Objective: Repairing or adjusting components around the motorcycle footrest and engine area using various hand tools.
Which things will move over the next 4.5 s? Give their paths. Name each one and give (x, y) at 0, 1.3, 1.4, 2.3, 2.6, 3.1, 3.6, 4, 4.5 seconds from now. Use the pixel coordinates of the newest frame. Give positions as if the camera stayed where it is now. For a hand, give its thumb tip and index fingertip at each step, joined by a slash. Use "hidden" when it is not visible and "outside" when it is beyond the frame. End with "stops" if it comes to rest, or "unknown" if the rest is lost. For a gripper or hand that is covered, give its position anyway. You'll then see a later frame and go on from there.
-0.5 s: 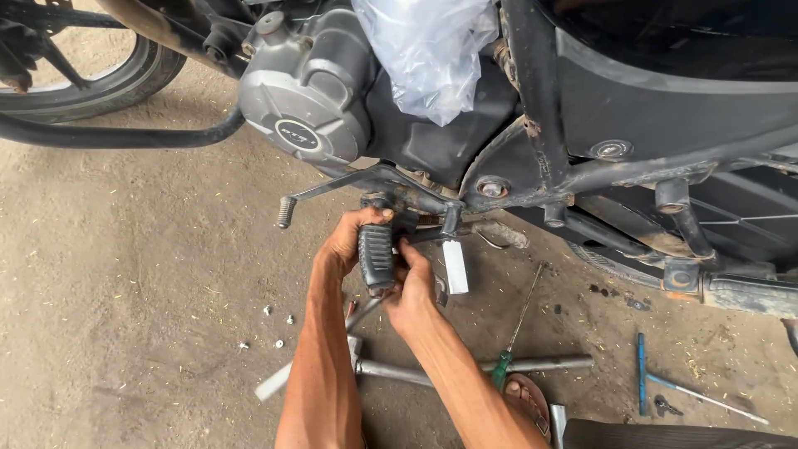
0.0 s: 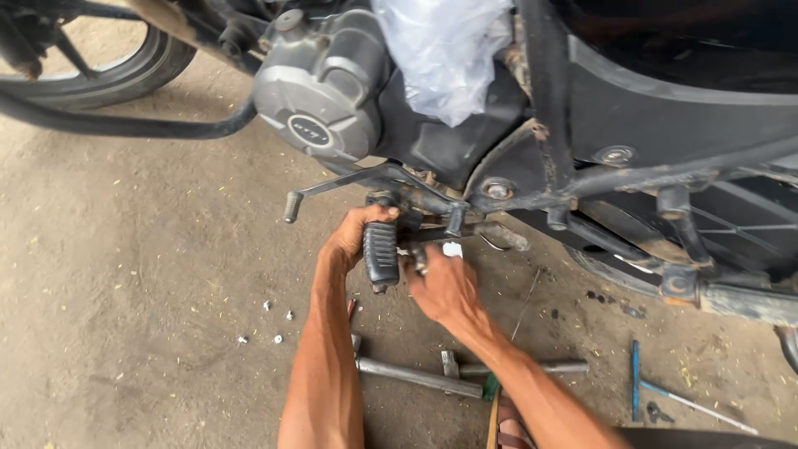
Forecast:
silver L-shaped socket wrench: (419, 259) (301, 328) (378, 334) (503, 350) (503, 350) (503, 350) (503, 350) (503, 350) (489, 338)
left hand: (388, 209)/(395, 215) (391, 210)/(398, 215) (390, 210)/(397, 217) (383, 253)/(393, 252) (381, 254)/(390, 252) (377, 264)/(380, 259) (390, 257)/(399, 256) (388, 256)/(398, 252) (410, 298)/(406, 304)
right hand: (413, 268)/(420, 265) (408, 238)/(393, 245) (405, 246)/(395, 251) (410, 247)/(398, 269) (399, 253)/(403, 270) (404, 244)/(402, 265) (404, 247)/(403, 264) (404, 261)/(410, 273) (423, 315)/(434, 310)

